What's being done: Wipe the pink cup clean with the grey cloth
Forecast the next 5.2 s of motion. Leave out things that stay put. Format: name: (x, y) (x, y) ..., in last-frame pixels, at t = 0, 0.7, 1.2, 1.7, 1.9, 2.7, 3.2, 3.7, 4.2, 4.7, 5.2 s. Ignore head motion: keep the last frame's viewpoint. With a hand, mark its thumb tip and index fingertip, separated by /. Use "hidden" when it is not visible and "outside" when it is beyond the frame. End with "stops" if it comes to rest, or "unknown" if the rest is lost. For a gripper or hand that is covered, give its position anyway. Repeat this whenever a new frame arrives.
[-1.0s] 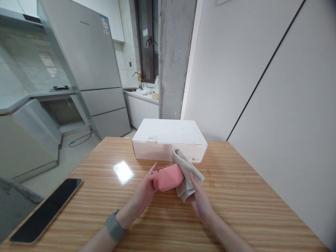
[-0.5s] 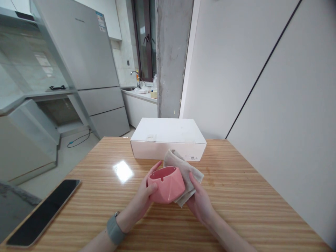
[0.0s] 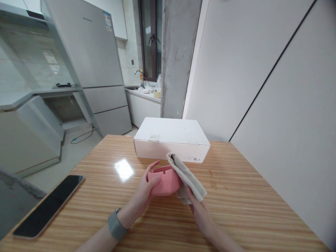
pink faceted cup: (164, 181) (171, 177) (167, 179) (168, 178) (171, 177) (166, 178) (171, 177) (171, 184) (166, 178) (171, 177) (172, 187)
left hand: (160, 173)/(158, 161) (158, 175)/(161, 162) (162, 178)/(157, 160) (158, 174)/(158, 160) (161, 175)/(159, 161) (169, 184)/(157, 158) (160, 175)/(160, 161) (164, 188)/(166, 163) (165, 181)/(158, 159) (159, 172)/(161, 162) (164, 188)/(167, 164)
right hand: (186, 186)/(184, 177) (194, 169)/(184, 166) (190, 174)/(182, 169) (190, 173)/(184, 168) (193, 169)/(186, 166) (190, 173)/(182, 169) (192, 169)/(185, 167) (191, 170)/(178, 169) (190, 172)/(181, 169) (192, 169)/(184, 167) (189, 172)/(177, 171)

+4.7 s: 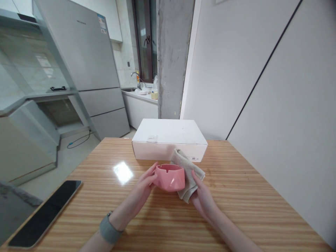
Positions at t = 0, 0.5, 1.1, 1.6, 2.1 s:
pink faceted cup: (170, 177) (170, 187) (161, 178) (172, 179) (167, 181)
grey cloth: (188, 174) (187, 175) (182, 178) (189, 172) (187, 176)
left hand: (158, 173)/(159, 162) (163, 189)/(165, 164) (161, 175)/(152, 162) (163, 178)/(161, 163) (166, 184)/(159, 161)
right hand: (190, 169)/(182, 167) (187, 172)/(176, 171) (187, 173)/(177, 170) (190, 167)/(181, 165) (188, 170)/(177, 169)

